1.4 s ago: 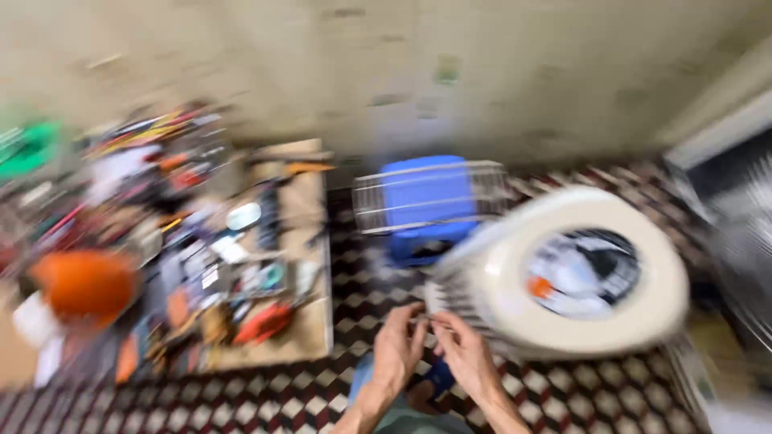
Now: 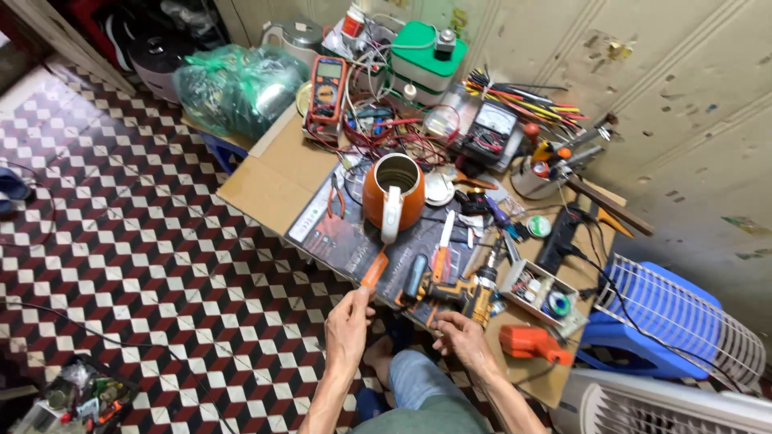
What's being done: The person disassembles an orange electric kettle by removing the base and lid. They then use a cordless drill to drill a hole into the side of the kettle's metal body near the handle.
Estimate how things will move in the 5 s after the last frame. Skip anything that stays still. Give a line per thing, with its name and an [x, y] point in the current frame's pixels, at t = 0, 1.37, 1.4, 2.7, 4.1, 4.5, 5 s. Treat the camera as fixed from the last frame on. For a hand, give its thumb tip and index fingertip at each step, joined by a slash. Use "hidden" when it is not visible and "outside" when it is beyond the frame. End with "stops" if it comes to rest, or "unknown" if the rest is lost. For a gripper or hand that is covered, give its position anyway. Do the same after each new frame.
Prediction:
orange electric kettle: [393, 197] [394, 228] [396, 227] [415, 213] [415, 209] stops
yellow and black cordless drill: [470, 293] [475, 309] [480, 311] [436, 295] [427, 252] [426, 207] [429, 211]
left hand: [362, 290]/[372, 294] [361, 228]/[369, 212] [364, 226]/[373, 208] [398, 213]/[387, 212] stops
right hand: [440, 322]/[433, 319] [451, 298]/[454, 304] [450, 299]/[455, 305] [403, 282]/[432, 283] [400, 241]/[431, 242] [400, 196]/[435, 169] [400, 197]/[443, 174]

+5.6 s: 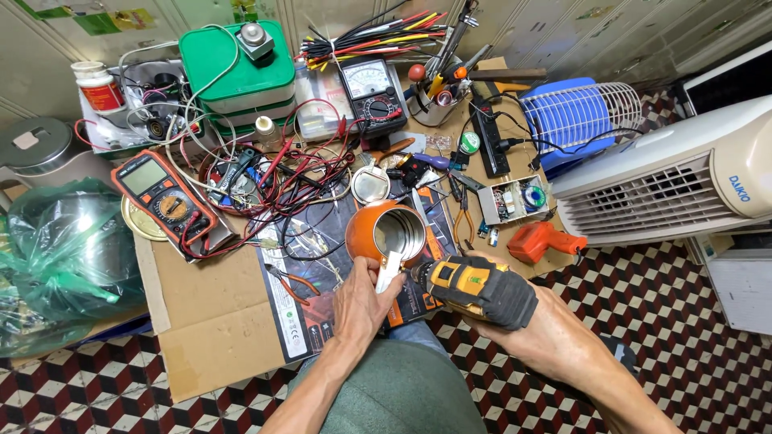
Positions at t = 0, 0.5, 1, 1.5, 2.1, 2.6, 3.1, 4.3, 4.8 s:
yellow and black cordless drill: [480, 291] [484, 293] [508, 292] [526, 291] [557, 307] [519, 314] [475, 279] [466, 272] [467, 271]
left hand: [402, 278]/[375, 269] [402, 279]/[373, 268] [400, 280]/[395, 264] [397, 281]/[397, 279] [405, 280]/[408, 272] [371, 269]/[363, 260] [397, 292]/[382, 269] stops
right hand: [466, 325]/[468, 269] [467, 328]/[471, 287] [485, 328]/[485, 290] [492, 320]/[498, 284] [522, 329]/[522, 310] [496, 342]/[499, 307] [456, 319]/[454, 281] [451, 311]/[447, 275] [451, 309]/[449, 273]

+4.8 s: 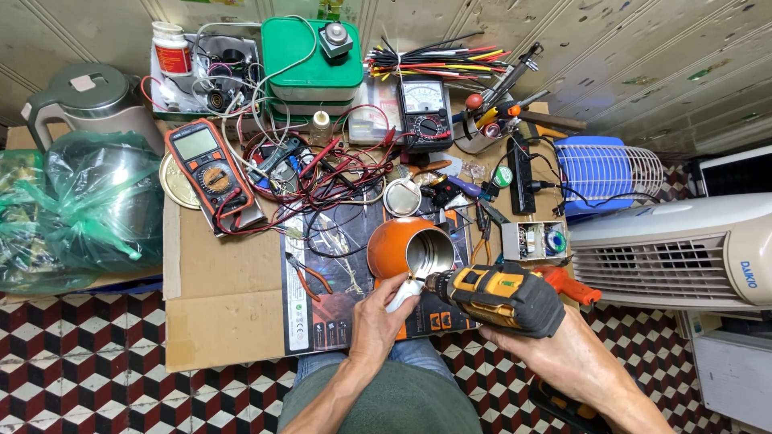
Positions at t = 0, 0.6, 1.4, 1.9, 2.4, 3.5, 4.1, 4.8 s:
yellow and black cordless drill: [502, 299] [500, 300] [473, 296] [474, 301] [479, 309] [555, 328] [499, 281] [480, 272]
left hand: [416, 300]/[405, 274] [416, 301]/[406, 275] [412, 298]/[400, 274] [412, 300]/[401, 277] [411, 300]/[401, 278] [403, 282]/[401, 278] [398, 279]/[398, 273] [405, 289]/[399, 280]
right hand: [480, 332]/[481, 296] [479, 335]/[479, 301] [465, 333]/[460, 269] [460, 334]/[457, 282] [466, 341]/[468, 302] [524, 340]/[521, 329] [488, 278]/[482, 273] [432, 307]/[432, 296]

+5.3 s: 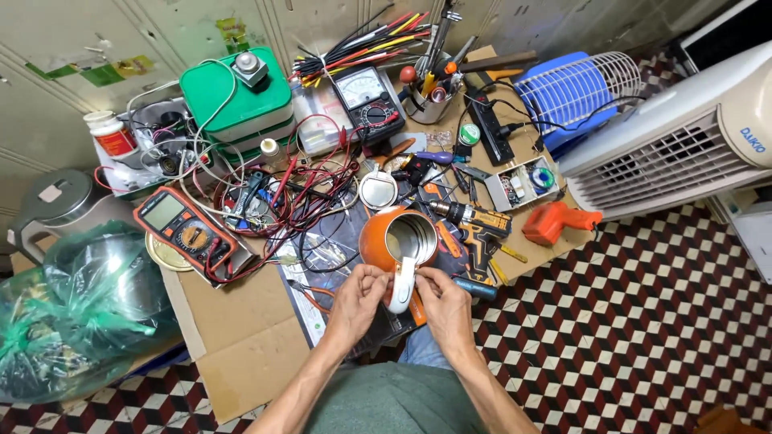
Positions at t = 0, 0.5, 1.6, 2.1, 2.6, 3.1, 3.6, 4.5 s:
left hand: [385, 279]/[385, 279] [386, 283]/[387, 284] [269, 312]/[269, 313] [283, 305]/[292, 303] [410, 293]/[398, 263] [409, 281]/[393, 265] [407, 294]/[381, 271] [407, 300]/[389, 276]
right hand: [417, 279]/[417, 271] [419, 277]/[417, 274] [392, 315]/[406, 299] [377, 311]/[387, 297] [420, 338]/[427, 320] [463, 283]/[461, 274] [434, 269]/[424, 267] [412, 293]/[403, 285]

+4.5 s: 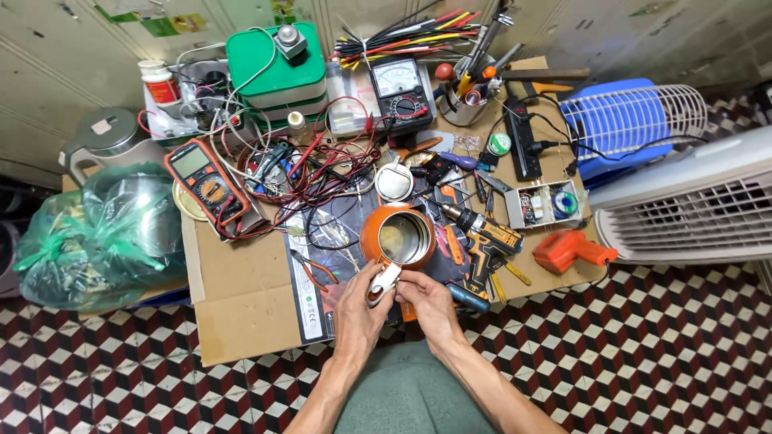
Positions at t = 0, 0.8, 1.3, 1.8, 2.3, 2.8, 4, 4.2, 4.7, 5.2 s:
orange electric kettle: [397, 241] [394, 243] [395, 243] [391, 243] [388, 239] [388, 238] [388, 252] [388, 252] [391, 243] [363, 249]
left hand: [391, 291]/[379, 264] [391, 291]/[378, 267] [390, 293]/[380, 265] [384, 291]/[374, 265] [377, 288]/[367, 262] [379, 289]/[368, 263] [266, 262]/[273, 267] [268, 270]/[277, 275] [351, 291]/[336, 253] [359, 248]/[368, 248]
right hand: [400, 285]/[394, 276] [401, 283]/[400, 274] [398, 284]/[398, 277] [393, 279]/[396, 278] [390, 275]/[397, 274] [391, 275]/[402, 275] [350, 342]/[355, 335] [347, 323]/[378, 304] [416, 241]/[413, 248] [409, 275]/[382, 278]

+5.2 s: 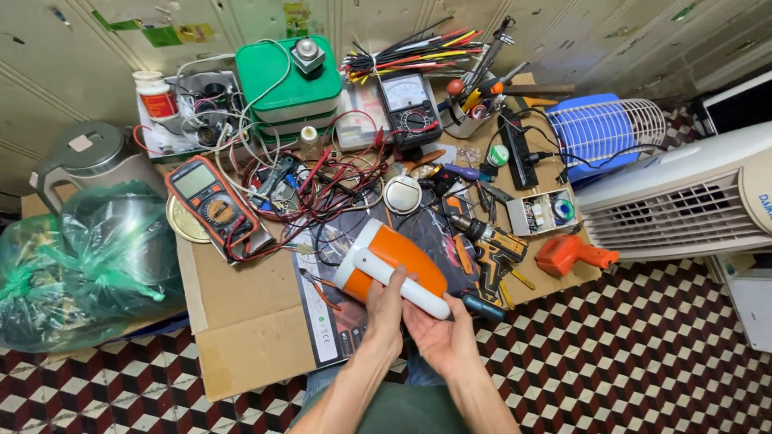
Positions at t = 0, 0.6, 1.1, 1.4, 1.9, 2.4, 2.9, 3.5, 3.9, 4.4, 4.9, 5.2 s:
orange electric kettle: [392, 269] [392, 275] [379, 278] [376, 281] [381, 287] [380, 289] [379, 291] [385, 290] stops
yellow and black cordless drill: [495, 253] [497, 260] [491, 248] [522, 242] [534, 237] [526, 260] [511, 261] [483, 273] [482, 267] [488, 263] [532, 216] [502, 225]
left hand: [399, 270]/[404, 269] [422, 272]/[396, 271] [416, 286]/[391, 270] [413, 290]/[397, 261] [419, 290]/[405, 263] [421, 284]/[405, 265] [422, 288]/[405, 267] [425, 290]/[410, 271] [418, 293]/[406, 270] [421, 290]/[407, 269] [418, 289]/[405, 267] [413, 291]/[400, 269]
right hand: [449, 293]/[419, 298] [485, 283]/[501, 283] [478, 274]/[486, 275] [519, 275]/[528, 269] [525, 264]/[523, 259] [527, 289]/[517, 261] [520, 285]/[512, 268] [498, 290]/[457, 245] [494, 298]/[456, 239] [504, 295]/[467, 237] [532, 254]/[517, 237] [498, 242]/[490, 246]

